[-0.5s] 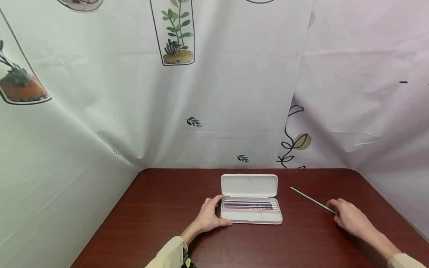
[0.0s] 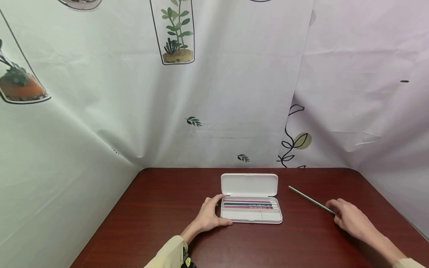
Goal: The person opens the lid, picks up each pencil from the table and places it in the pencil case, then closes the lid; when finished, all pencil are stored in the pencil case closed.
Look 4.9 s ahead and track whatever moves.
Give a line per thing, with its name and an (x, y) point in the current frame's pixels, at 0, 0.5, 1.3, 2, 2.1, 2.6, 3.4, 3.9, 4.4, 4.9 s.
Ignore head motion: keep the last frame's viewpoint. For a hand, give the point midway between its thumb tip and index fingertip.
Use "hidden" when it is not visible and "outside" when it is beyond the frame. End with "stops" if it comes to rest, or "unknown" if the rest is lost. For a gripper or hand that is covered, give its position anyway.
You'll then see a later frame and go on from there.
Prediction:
green pencil: (313, 200) (307, 202) (302, 203) (288, 201) (285, 200) (275, 200) (258, 200) (252, 200) (248, 200) (247, 201)
right hand: (332, 216) (327, 217) (322, 215) (307, 211) (305, 210) (293, 208) (279, 207) (272, 206) (267, 204) (267, 202)

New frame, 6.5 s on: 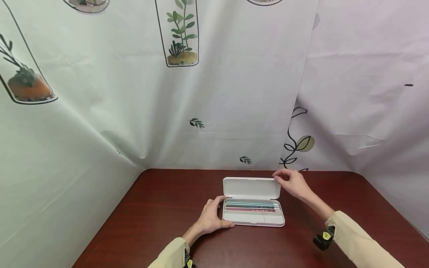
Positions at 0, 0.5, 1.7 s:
white pencil case lid: (252, 188) (252, 193) (253, 199)
left hand: (228, 214) (228, 215) (225, 205)
right hand: (273, 179) (276, 190) (279, 203)

